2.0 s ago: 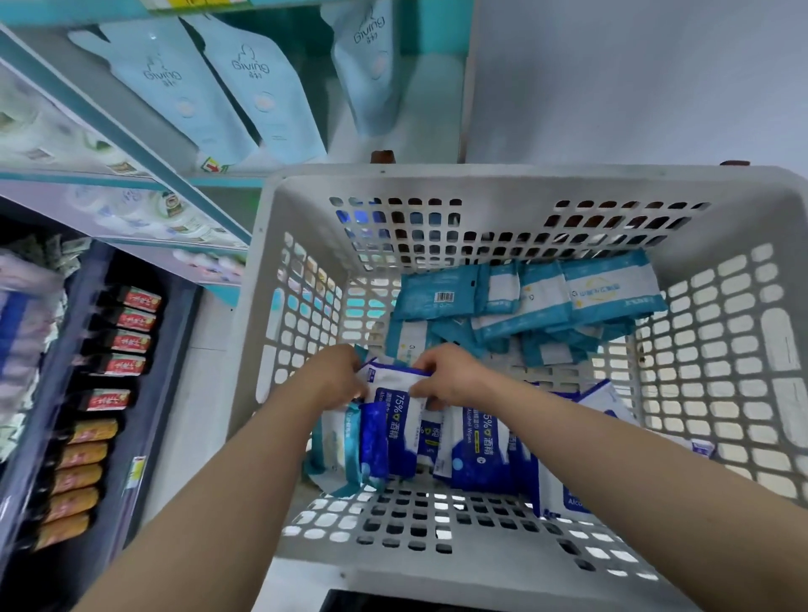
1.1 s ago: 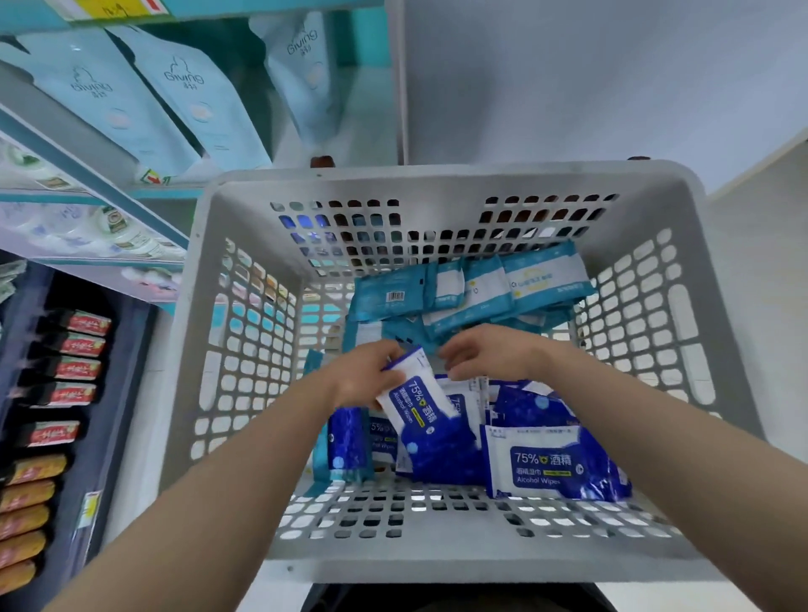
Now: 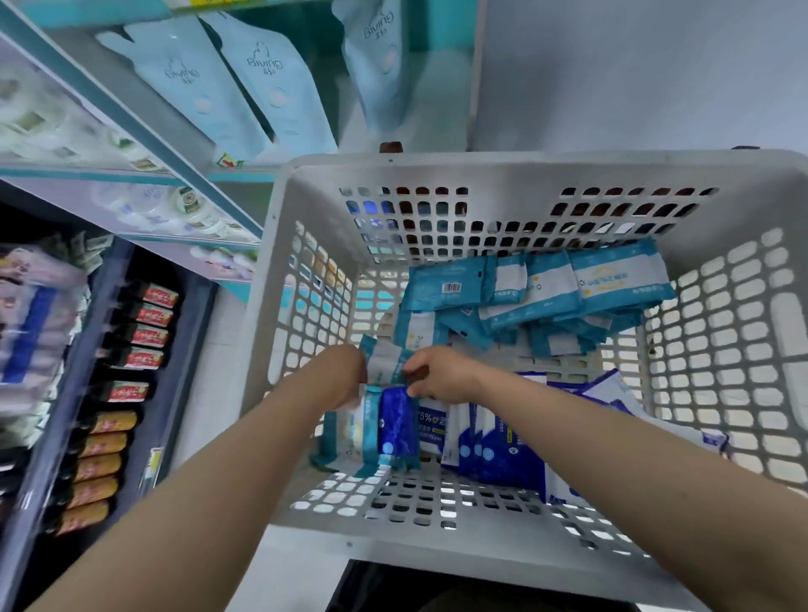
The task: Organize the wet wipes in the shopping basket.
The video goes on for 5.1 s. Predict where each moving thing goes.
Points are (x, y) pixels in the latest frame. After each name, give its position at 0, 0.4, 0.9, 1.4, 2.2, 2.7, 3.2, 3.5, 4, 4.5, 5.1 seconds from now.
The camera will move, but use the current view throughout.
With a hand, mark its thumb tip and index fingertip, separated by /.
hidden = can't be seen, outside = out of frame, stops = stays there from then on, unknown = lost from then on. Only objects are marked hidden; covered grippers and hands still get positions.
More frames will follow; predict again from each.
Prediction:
blue alcohol wipes pack: (398, 427) (398, 427) (398, 427) (398, 427) (398, 427) (398, 427) (398, 427) (398, 427) (398, 427) (386, 422) (378, 362)
teal wet wipes pack: (351, 432) (374, 425) (424, 304) (434, 275) (402, 294) stops
teal wet wipes pack: (385, 362) (411, 383) (463, 272) (457, 274) (446, 277) stops
teal wet wipes pack: (418, 331) (418, 331) (418, 331) (418, 331) (417, 347) (504, 299) (522, 264) hidden hidden hidden hidden
teal wet wipes pack: hidden hidden (369, 362) (369, 362) (378, 365) (396, 334) (458, 297) (512, 261) (527, 263) (517, 270) (517, 270)
left hand: (355, 397)/(358, 375) (371, 377)/(368, 371) (379, 282)/(379, 283) (413, 287)/(385, 270) (373, 335)/(371, 341) (359, 292)/(357, 295) (410, 272)/(412, 271) (484, 272)/(463, 264) (483, 268)/(460, 256) (393, 411)/(388, 373) (367, 355)/(367, 347)
right hand: (409, 391)/(403, 370) (424, 374)/(417, 375) (506, 287)/(504, 284) (477, 298)/(473, 291) (422, 339)/(430, 342) (523, 302)/(527, 305) (531, 289)/(525, 298) (554, 284)/(563, 274) (564, 279)/(555, 279) (455, 370)/(448, 362) (427, 380)/(422, 354)

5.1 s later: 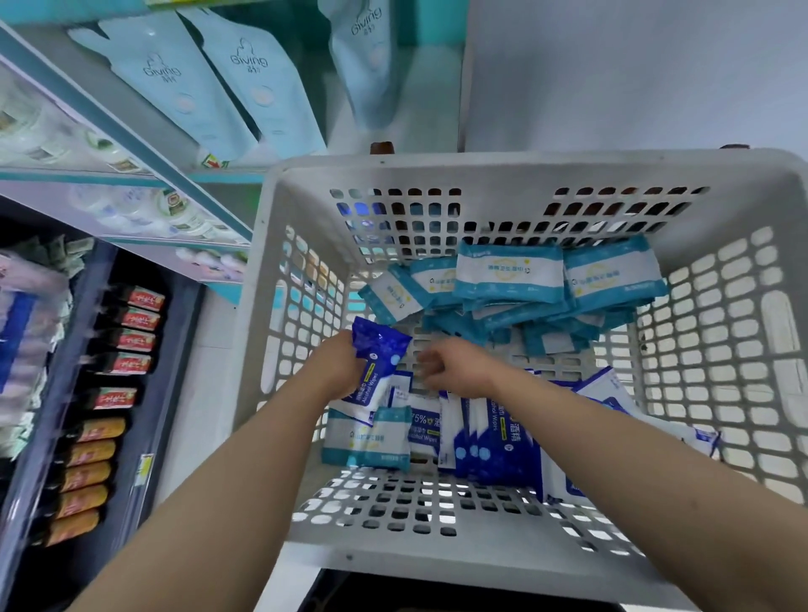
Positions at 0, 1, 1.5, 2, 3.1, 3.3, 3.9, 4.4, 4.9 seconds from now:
blue alcohol wipes pack: (372, 366) (441, 426) (446, 439) stops
blue alcohol wipes pack: (566, 482) (566, 482) (566, 482) (566, 482) (566, 482) (566, 482) (535, 430) (560, 439) (505, 398)
blue alcohol wipes pack: (576, 412) (576, 412) (576, 412) (576, 412) (576, 412) (576, 412) (619, 447) (575, 398) (480, 349)
blue alcohol wipes pack: hidden hidden hidden hidden hidden hidden (782, 596) (782, 596) (690, 530)
teal wet wipes pack: (367, 437) (374, 403) (459, 359) (481, 370) (550, 270) stops
left hand: (361, 358)/(361, 350) (375, 385)/(368, 377) (394, 382)/(386, 364) (407, 405)/(414, 388) (524, 324)/(510, 284) (567, 422)/(556, 380) (533, 427)/(524, 415) (559, 432)/(567, 395) (513, 389)/(503, 384)
right hand: (423, 382)/(416, 355) (441, 412)/(436, 373) (473, 347)/(472, 342) (498, 356)/(495, 350) (599, 322)/(603, 274) (627, 409)/(608, 358) (652, 417)/(628, 405) (637, 420)/(618, 410) (624, 465)/(612, 424)

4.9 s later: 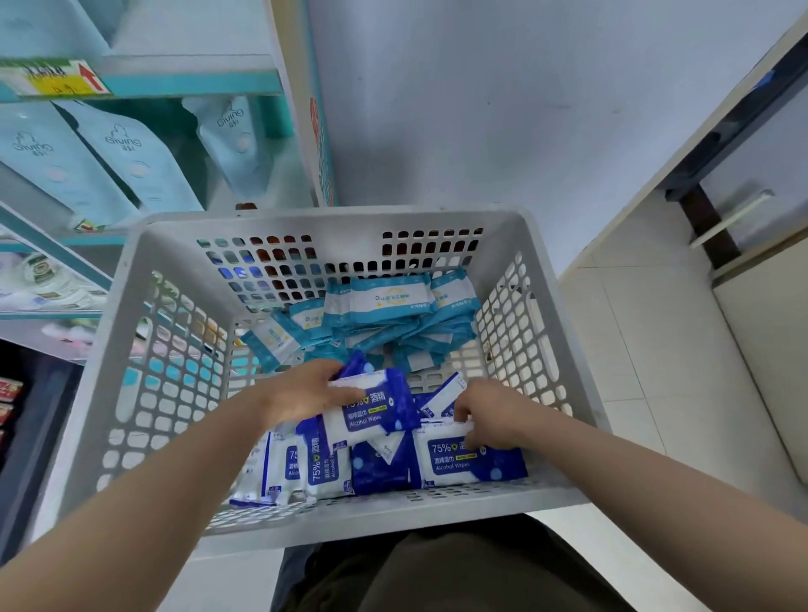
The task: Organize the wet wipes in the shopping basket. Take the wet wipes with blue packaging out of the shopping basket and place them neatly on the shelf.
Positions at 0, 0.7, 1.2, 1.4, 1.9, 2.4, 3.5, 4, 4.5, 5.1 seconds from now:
blue alcohol wipes pack: (369, 406) (255, 351) outside hidden hidden hidden hidden hidden hidden hidden
blue alcohol wipes pack: (351, 371) (210, 316) outside hidden hidden hidden hidden hidden hidden hidden
blue alcohol wipes pack: (468, 454) (353, 328) hidden hidden hidden hidden hidden hidden hidden hidden
left hand: (365, 391)/(360, 390) (240, 347)/(231, 335) outside unknown
right hand: (463, 443)/(455, 414) (382, 311)/(385, 303) outside unknown

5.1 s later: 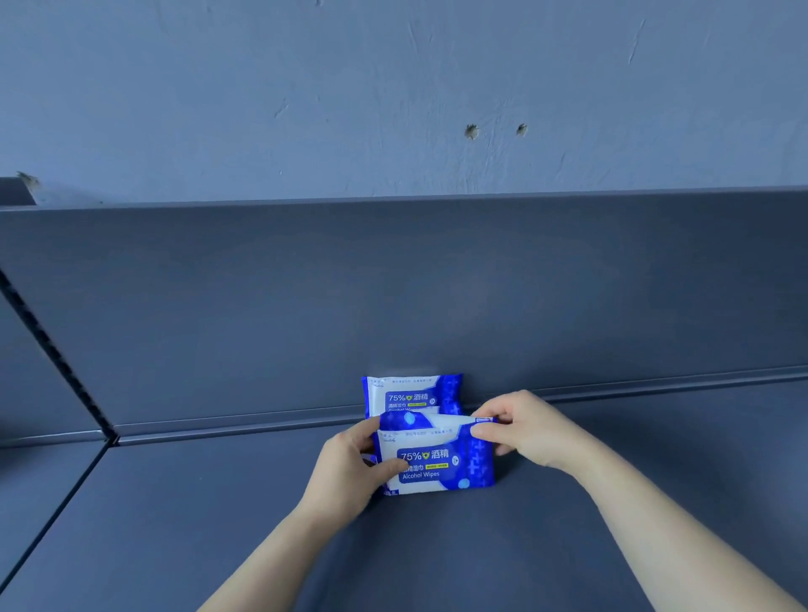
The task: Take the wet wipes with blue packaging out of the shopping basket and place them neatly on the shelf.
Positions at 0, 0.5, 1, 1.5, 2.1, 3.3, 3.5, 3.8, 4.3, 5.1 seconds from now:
blue alcohol wipes pack: (436, 458) (446, 483) (418, 468) (396, 448) (421, 418) (413, 397) (412, 398) (413, 407) (413, 407) hidden
blue alcohol wipes pack: (427, 421) (428, 427) (508, 380) (445, 460) (437, 460) (419, 420) (420, 428) (427, 447) (412, 473) hidden
left hand: (401, 464)/(404, 428) (428, 473)/(405, 429) (396, 457)/(378, 456) (416, 469)/(392, 442) (401, 446)/(377, 434) (389, 424)/(375, 397) (389, 425)/(368, 399) (386, 434)/(362, 405) (504, 536)/(504, 511) unknown
right hand: (473, 427)/(466, 432) (468, 450)/(463, 440) (522, 407)/(511, 405) (469, 470)/(497, 479) (448, 450)/(456, 427) (440, 432)/(455, 409) (447, 441)/(463, 414) (456, 441)/(475, 396) (603, 543)/(625, 490) unknown

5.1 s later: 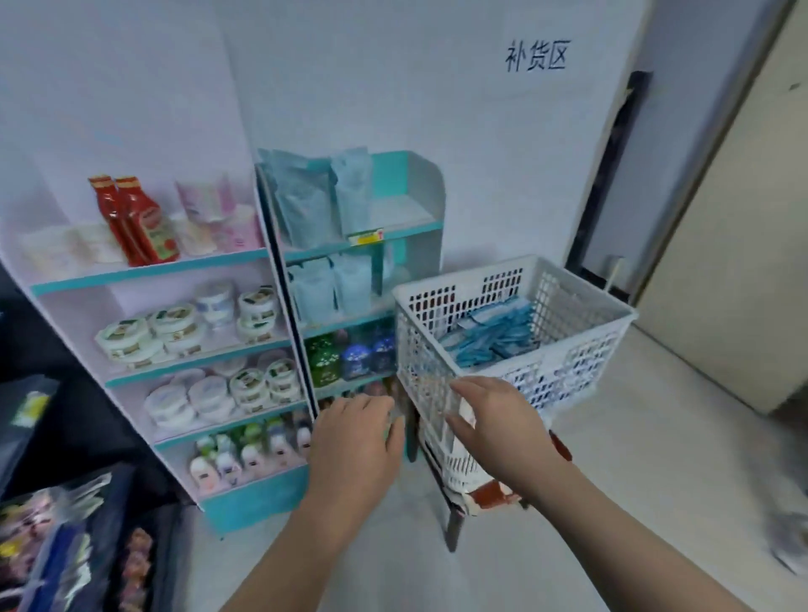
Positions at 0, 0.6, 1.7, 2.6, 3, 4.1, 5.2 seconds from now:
blue alcohol wipes pack: hidden hidden (530, 372) (511, 385) (510, 374) (204, 459) hidden
blue alcohol wipes pack: hidden hidden (552, 344) (557, 358) (542, 343) (257, 372) outside
blue alcohol wipes pack: hidden hidden (570, 304) (570, 304) (565, 306) (376, 362) hidden
blue alcohol wipes pack: hidden hidden hidden (514, 371) (533, 379) (251, 476) hidden
left hand: (402, 414)/(394, 414) (527, 308)/(518, 315) (524, 366)/(510, 362) (502, 382)/(487, 384) (501, 372)/(490, 369) (157, 468)/(166, 451) unknown
right hand: (449, 410)/(450, 389) (562, 306)/(559, 296) (554, 335)/(553, 333) (554, 347)/(545, 346) (542, 336)/(537, 331) (255, 373)/(239, 361) unknown

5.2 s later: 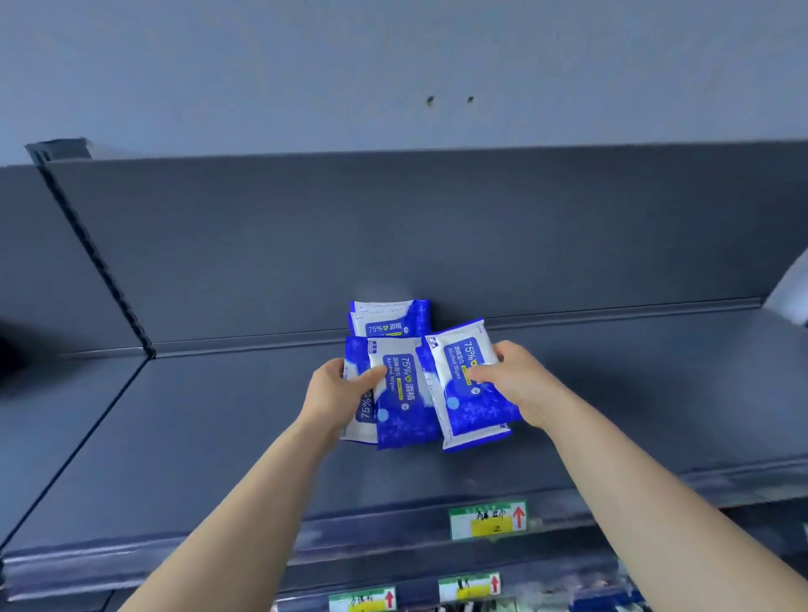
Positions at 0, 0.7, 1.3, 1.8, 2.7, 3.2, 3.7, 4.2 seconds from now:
blue alcohol wipes pack: (404, 391) (408, 385) (389, 354) (384, 370) (366, 356) (355, 381) (346, 367) (360, 371)
blue alcohol wipes pack: (471, 379) (475, 390) (475, 390) (474, 383) (402, 356) (396, 365) (392, 356) (392, 346)
blue alcohol wipes pack: (472, 435) (446, 359) (446, 359) (446, 359) (446, 359) (446, 359) (451, 325) (409, 341)
blue alcohol wipes pack: (360, 394) (369, 364) (347, 353) (351, 381) (342, 354) (341, 364) (337, 353) hidden
left hand: (385, 366)/(376, 371) (379, 386)/(380, 370) (344, 338)/(368, 324) (362, 357)/(362, 346) (353, 324)/(366, 334) (375, 367)/(358, 362) (372, 359)/(360, 357) (404, 375)/(371, 370)
right hand: (463, 370)/(475, 361) (424, 369)/(427, 356) (385, 332)/(391, 314) (453, 382)/(472, 363) (396, 353)/(400, 342) (437, 367)/(441, 340) (476, 358)/(476, 351) (428, 366)/(439, 374)

